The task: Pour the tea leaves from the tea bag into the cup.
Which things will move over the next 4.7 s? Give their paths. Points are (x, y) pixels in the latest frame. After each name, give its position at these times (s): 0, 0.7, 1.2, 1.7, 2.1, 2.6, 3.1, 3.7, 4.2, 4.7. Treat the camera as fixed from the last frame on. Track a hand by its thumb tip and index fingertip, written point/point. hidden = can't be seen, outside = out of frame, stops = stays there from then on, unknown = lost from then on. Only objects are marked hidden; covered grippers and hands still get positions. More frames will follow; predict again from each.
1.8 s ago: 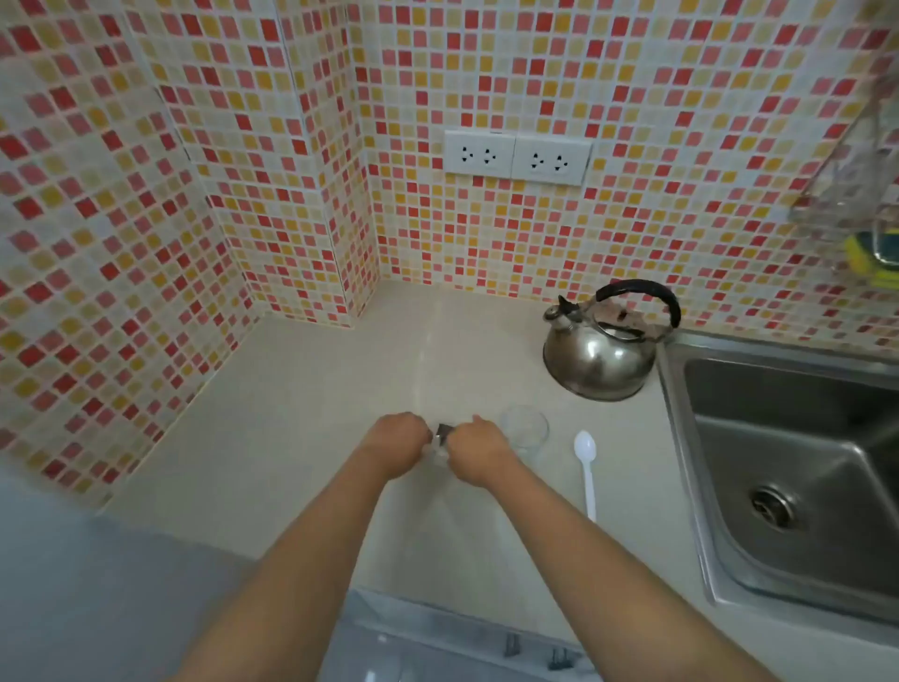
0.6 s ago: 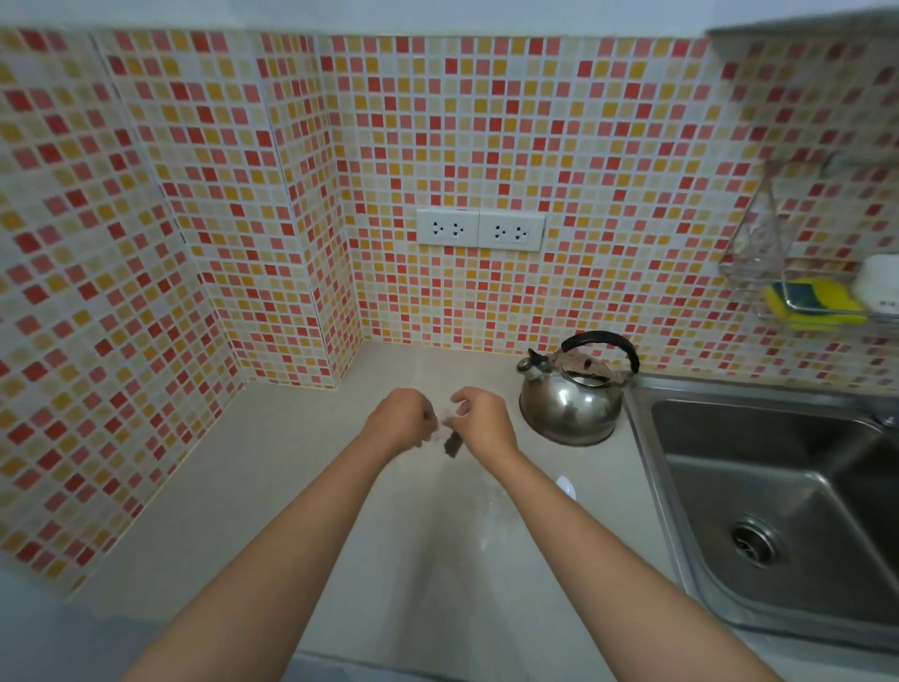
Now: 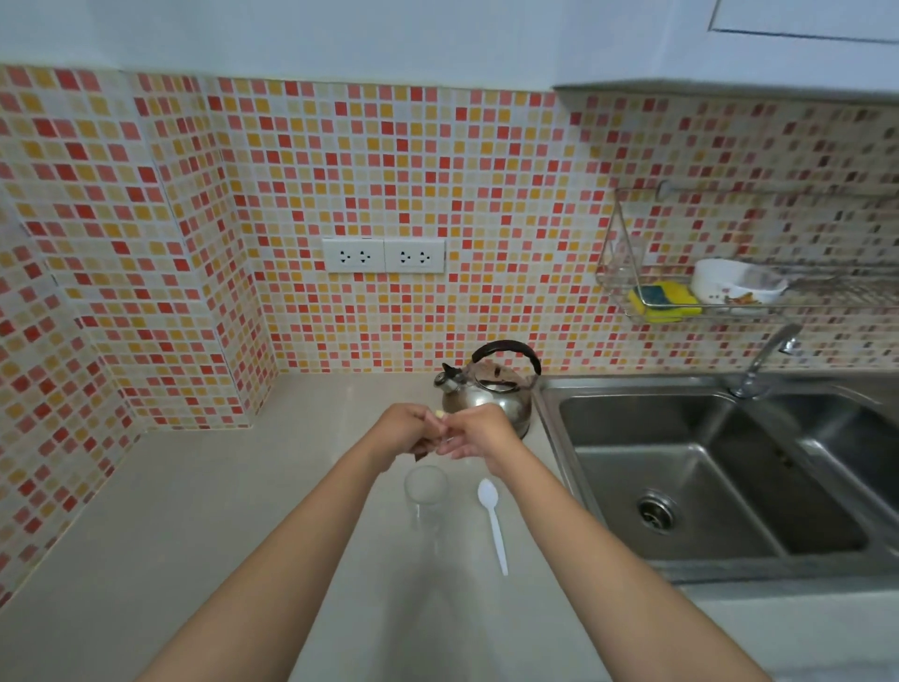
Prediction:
small clear plastic tea bag: (427, 444) (447, 424) (447, 430) (444, 424) (446, 411) (443, 401) (429, 412) (400, 446) (421, 427) (421, 439)
white plastic spoon: (494, 522) (494, 522) (494, 522) (494, 522) (494, 522) (494, 522) (494, 522) (491, 515) (472, 410) (468, 426)
left hand: (436, 436)/(439, 435) (437, 415)/(439, 421) (435, 417)/(428, 423) (442, 411)/(429, 403) (466, 421)/(451, 387) (451, 399)/(448, 378) (441, 415)/(429, 388) (416, 449)/(406, 420) (435, 428)/(426, 402) (435, 441)/(435, 410)
right hand: (442, 424)/(442, 433) (452, 417)/(447, 435) (456, 416)/(458, 428) (453, 416)/(460, 405) (445, 382)/(466, 392) (450, 383)/(465, 388) (470, 385)/(475, 398) (496, 520)/(499, 521) (485, 416)/(476, 410) (476, 424)/(470, 420)

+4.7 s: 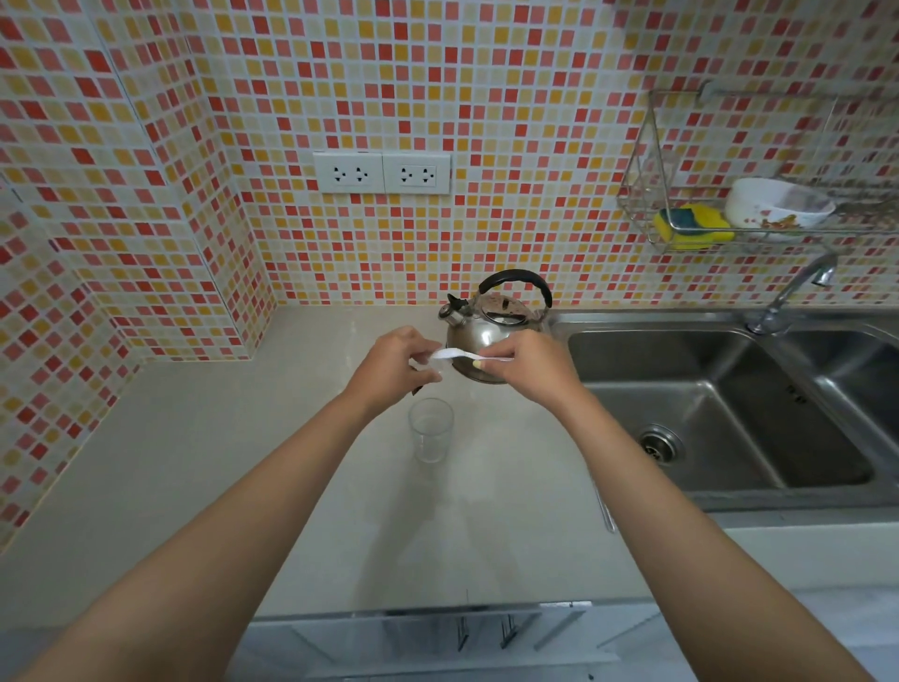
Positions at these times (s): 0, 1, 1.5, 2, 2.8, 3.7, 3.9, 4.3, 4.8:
small clear plastic tea bag: (424, 371) (431, 414) (432, 425) (433, 426) hidden hidden hidden hidden (432, 378)
white plastic spoon: (475, 357) (476, 409) (480, 410) (480, 413) (482, 414) (511, 409) (511, 453) (497, 463) (498, 459)
left hand: (440, 373)/(439, 341) (416, 404)/(422, 401) (424, 401)/(433, 395) (429, 405)/(440, 398) (429, 403)/(438, 397) (419, 395)/(424, 389) (420, 399)/(427, 395) (410, 396)/(414, 396) (451, 385)/(437, 352)
right hand: (483, 355)/(476, 352) (486, 406)/(477, 403) (490, 406)/(477, 402) (491, 409)/(479, 405) (490, 413)/(480, 404) (520, 419)/(511, 427) (510, 461)/(513, 466) (494, 470)/(497, 474) (447, 368)/(450, 392)

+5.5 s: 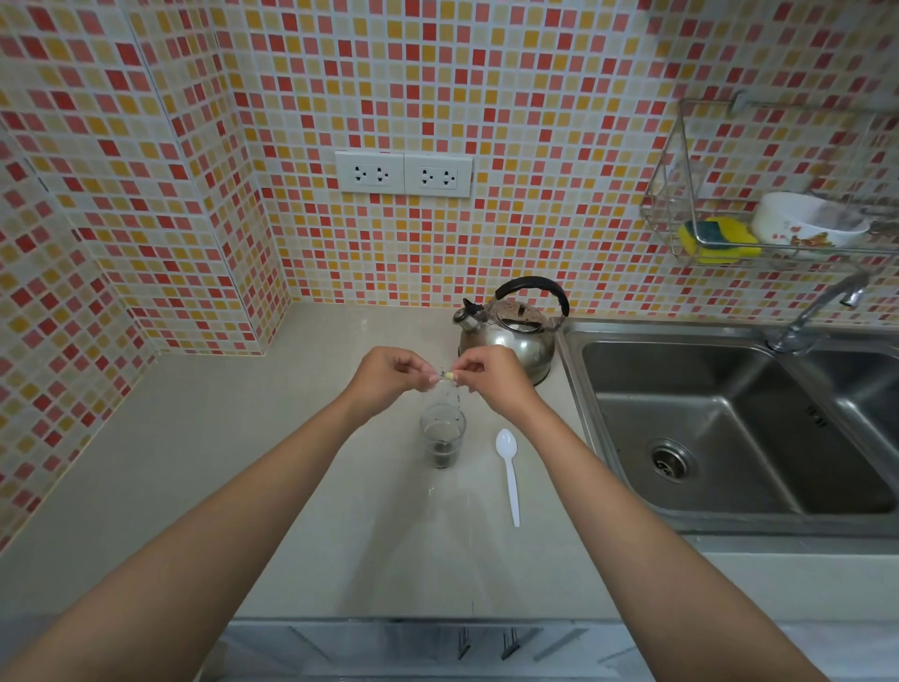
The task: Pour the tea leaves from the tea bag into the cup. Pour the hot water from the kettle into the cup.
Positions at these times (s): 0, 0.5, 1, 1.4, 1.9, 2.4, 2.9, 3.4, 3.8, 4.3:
small clear plastic tea bag: (442, 394) (445, 396) (450, 391) (446, 394) (379, 400) (359, 454) (361, 457) (374, 461) stops
left hand: (437, 379)/(435, 376) (438, 382)/(440, 386) (446, 374)/(445, 378) (437, 399)/(436, 397) (367, 400)/(361, 395) (346, 462)/(346, 452) (348, 454)/(354, 451) (403, 351)/(398, 337) (476, 306)/(473, 289) (467, 307)/(469, 310)
right hand: (452, 375)/(450, 378) (453, 380)/(449, 383) (458, 374)/(452, 377) (449, 375)/(447, 373) (406, 400)/(393, 401) (388, 453)/(376, 455) (391, 447)/(385, 445) (434, 370)/(458, 342) (507, 309)/(525, 275) (520, 296)/(510, 278)

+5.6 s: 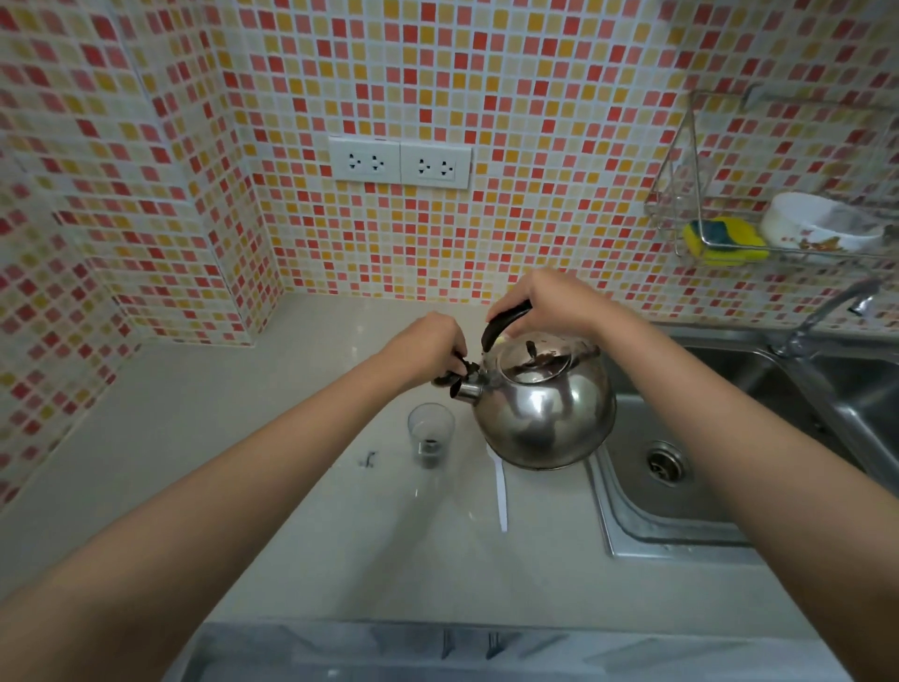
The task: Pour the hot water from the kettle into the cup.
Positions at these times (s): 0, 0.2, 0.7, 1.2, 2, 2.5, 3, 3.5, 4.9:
steel kettle with black handle: (542, 401) (539, 413) (541, 415) (540, 416) (541, 414) (545, 410) (547, 410) (546, 410) (525, 346)
left hand: (463, 367)/(460, 351) (456, 384)/(452, 370) (451, 390)/(447, 376) (445, 394)/(441, 382) (442, 392)/(436, 384) (445, 390)/(439, 381) (447, 391)/(440, 382) (446, 391)/(441, 380) (466, 294)/(461, 282)
right hand: (504, 334)/(484, 317) (492, 351)/(473, 333) (477, 356)/(460, 342) (468, 360)/(453, 349) (461, 359)/(448, 347) (462, 358)/(449, 348) (464, 358)/(451, 348) (464, 357)/(448, 346) (532, 271)/(526, 269)

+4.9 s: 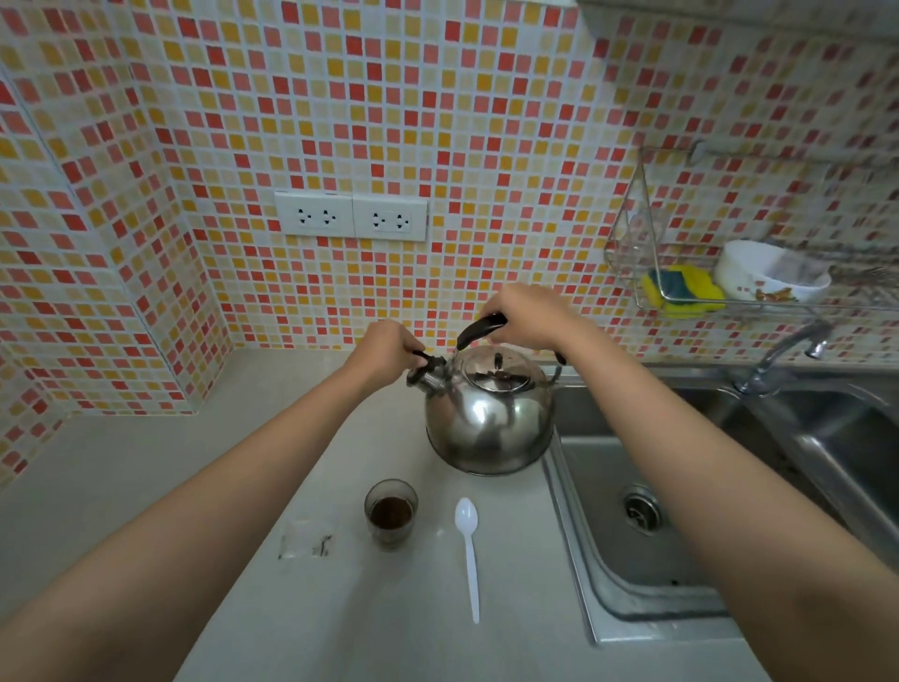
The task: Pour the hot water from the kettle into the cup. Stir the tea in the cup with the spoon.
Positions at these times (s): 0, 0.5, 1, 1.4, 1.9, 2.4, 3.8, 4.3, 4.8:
white plastic spoon: (471, 554) (471, 554) (471, 554) (471, 554) (473, 552) (483, 527) (416, 484) (400, 487) (406, 486)
steel kettle with black handle: (490, 409) (481, 408) (473, 403) stops
left hand: (424, 358)/(419, 344) (426, 363)/(425, 359) (425, 358)/(424, 353) (409, 352)/(403, 338) (395, 549)/(372, 467) (403, 546)/(383, 486) stops
right hand: (493, 334)/(486, 332) (492, 344)/(479, 343) (495, 344)/(477, 342) (485, 337)/(483, 303) (465, 564)/(480, 572) (491, 561)/(489, 562) (407, 487)/(406, 505) (388, 489)/(386, 499) (397, 484)/(396, 495)

